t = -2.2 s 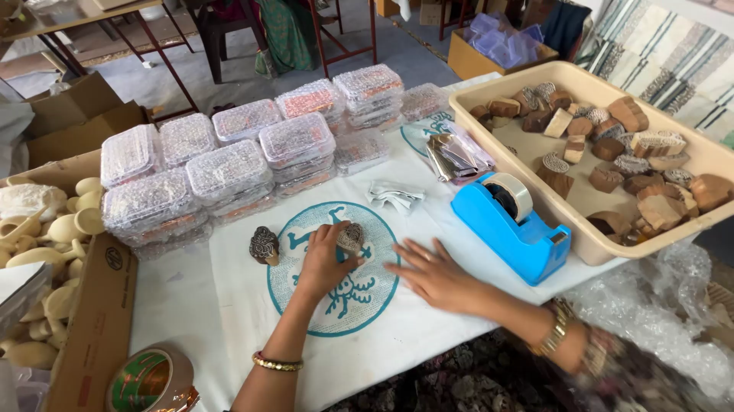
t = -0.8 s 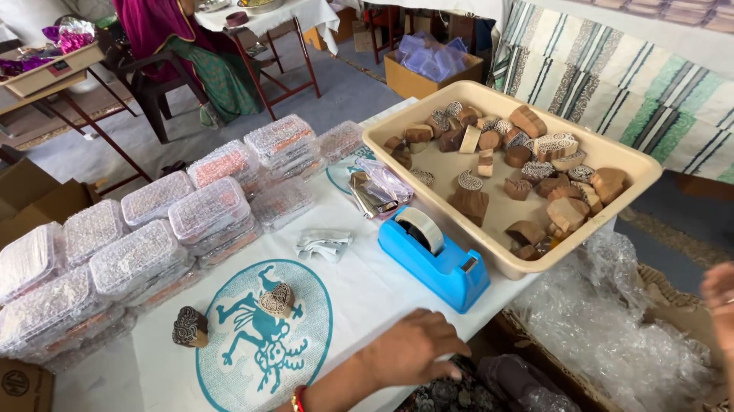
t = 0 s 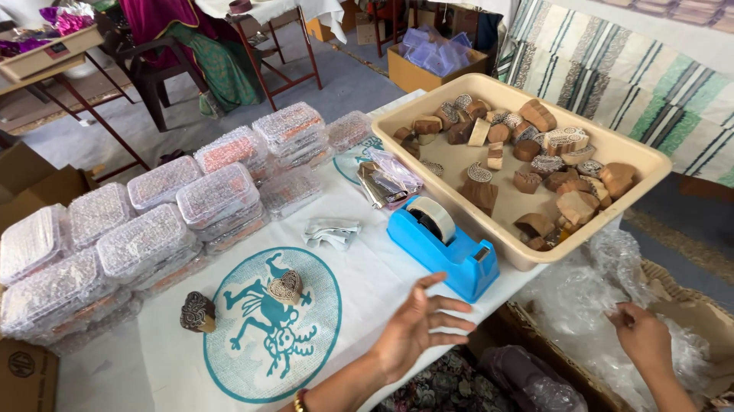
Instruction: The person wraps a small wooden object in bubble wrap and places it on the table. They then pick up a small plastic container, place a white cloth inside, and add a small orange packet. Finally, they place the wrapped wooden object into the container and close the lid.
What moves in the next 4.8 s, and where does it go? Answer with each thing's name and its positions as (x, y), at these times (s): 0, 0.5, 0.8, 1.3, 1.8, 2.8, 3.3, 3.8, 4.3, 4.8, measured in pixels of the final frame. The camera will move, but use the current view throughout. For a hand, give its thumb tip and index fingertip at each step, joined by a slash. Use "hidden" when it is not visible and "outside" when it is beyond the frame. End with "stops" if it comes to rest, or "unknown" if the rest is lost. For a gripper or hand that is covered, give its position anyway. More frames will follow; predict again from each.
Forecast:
clear bubble wrap sheet: hidden hidden hidden (586, 320) (559, 301) (518, 344) (566, 315) (415, 366) (250, 280) (262, 292)
left hand: (409, 283)/(440, 270) (540, 365)/(544, 356) (551, 411)/(547, 388) (582, 344)/(561, 303) (518, 319)/(516, 318) (482, 314)/(501, 308) (517, 368)/(519, 343) outside/(406, 353) (204, 299)/(206, 297) (212, 297)/(228, 272)
right hand: (607, 313)/(616, 307) (604, 320)/(617, 328) (586, 333)/(601, 342) (594, 347)/(592, 323) (586, 303)/(589, 274) (540, 326)/(535, 306) (624, 309)/(614, 318) (456, 289)/(447, 292) (271, 236)/(264, 229) (289, 262)/(273, 254)

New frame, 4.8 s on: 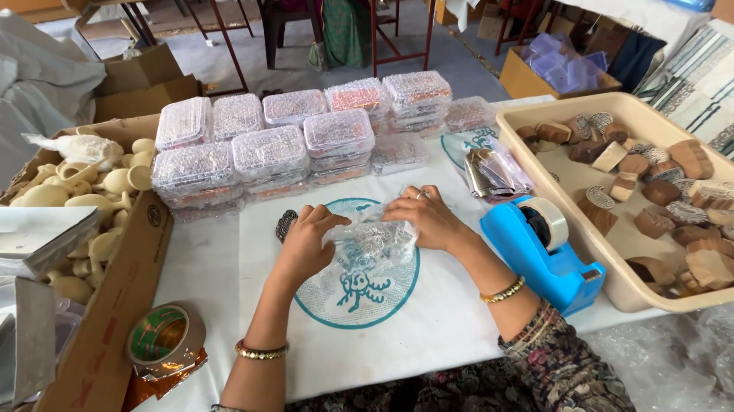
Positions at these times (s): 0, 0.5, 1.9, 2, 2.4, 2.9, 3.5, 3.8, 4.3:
clear bubble wrap sheet: (369, 254) (359, 246) (348, 256) (353, 263) (360, 259) (369, 269) (376, 286) stops
left hand: (326, 242)/(348, 224) (313, 221)/(312, 221) (299, 212)/(307, 218) (319, 218)/(326, 222) (274, 213)/(280, 219) (304, 227)/(302, 199) (363, 238)/(359, 240) (357, 237)/(355, 240) (349, 233)/(348, 237)
right hand: (399, 234)/(388, 221) (410, 211)/(398, 206) (380, 246)/(374, 231) (368, 241)/(374, 214) (408, 203)/(409, 208) (398, 211)/(400, 214) (395, 210)/(398, 219) (409, 199)/(409, 209) (409, 202)/(409, 211)

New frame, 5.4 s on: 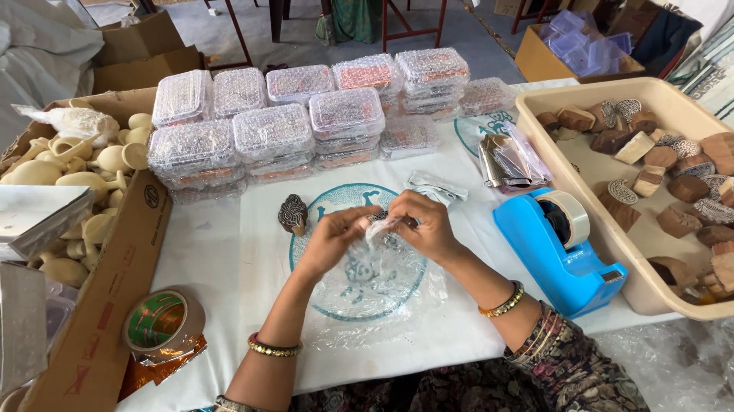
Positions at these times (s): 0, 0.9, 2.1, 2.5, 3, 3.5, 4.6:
clear bubble wrap sheet: (376, 275) (373, 273) (368, 280) (374, 280) (384, 284) (374, 288) (390, 325)
left hand: (365, 219)/(373, 208) (361, 217)/(357, 218) (352, 220)/(349, 219) (360, 226)/(354, 219) (355, 220)/(366, 217) (350, 214)/(347, 221) (274, 195)/(274, 201)
right hand: (385, 221)/(392, 216) (383, 223)/(388, 215) (388, 219)/(395, 202) (391, 220)/(394, 212) (387, 220)/(386, 217) (381, 225)/(384, 221) (363, 278)/(354, 268)

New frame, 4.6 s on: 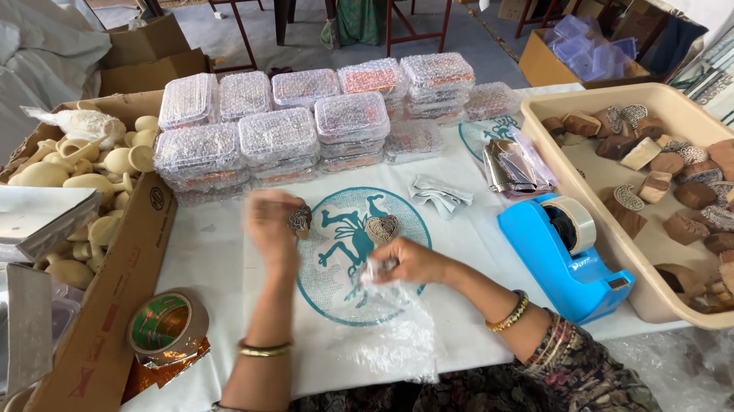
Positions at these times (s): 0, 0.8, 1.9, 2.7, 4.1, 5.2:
light carved wooden printing block: (382, 229) (382, 229) (382, 229) (382, 229) (415, 218) (427, 200)
clear bubble wrap sheet: (396, 326) (378, 266) (377, 277) (372, 256) (375, 285) (382, 283)
left hand: (281, 195)/(281, 201) (351, 222)/(330, 210) (358, 211)/(339, 212) (325, 234)/(308, 210) (384, 304)/(369, 247) (310, 231)/(295, 226)
right hand: (370, 279)/(360, 269) (413, 198)/(408, 201) (385, 227)/(389, 226) (415, 196)/(414, 201) (405, 243)/(406, 207) (418, 295)/(385, 281)

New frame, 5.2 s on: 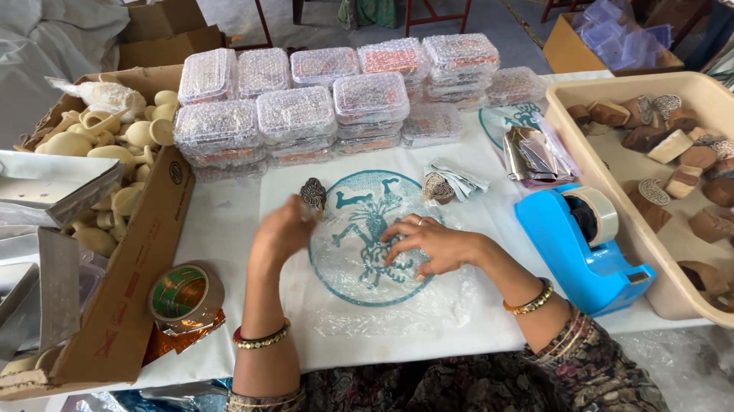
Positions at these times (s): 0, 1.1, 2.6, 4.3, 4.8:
clear bubble wrap sheet: (384, 269) (382, 262) (380, 263) (383, 236) (377, 237)
left hand: (314, 214)/(300, 209) (295, 191)/(284, 187) (254, 402)/(255, 389) (399, 389)/(399, 380) unknown
right hand: (420, 282)/(387, 267) (423, 286)/(392, 272) (415, 271)/(382, 262) (356, 272)/(359, 237) (353, 273)/(358, 240)

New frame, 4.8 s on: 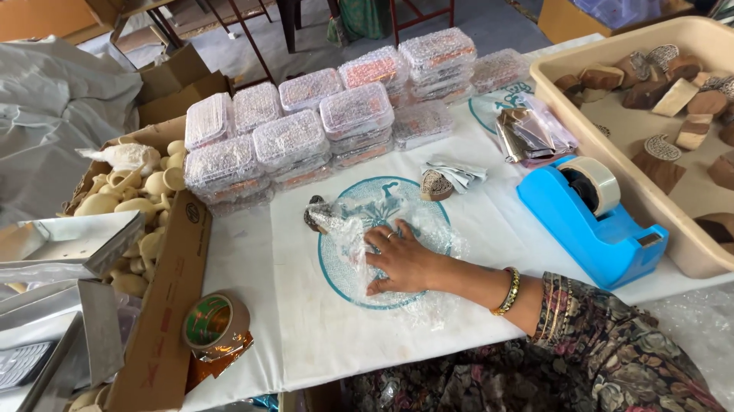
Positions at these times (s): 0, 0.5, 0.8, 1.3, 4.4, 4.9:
light carved wooden printing block: (436, 184) (436, 184) (436, 184) (436, 184) (436, 184) (414, 197)
clear bubble wrap sheet: (388, 254) (380, 259) (285, 243) (226, 254) (228, 276) (228, 276)
right hand: (368, 294)/(370, 260) (373, 287)/(367, 271) (329, 265)/(312, 246) (242, 299)/(225, 286) (361, 249)/(353, 251) (417, 217)/(403, 184)

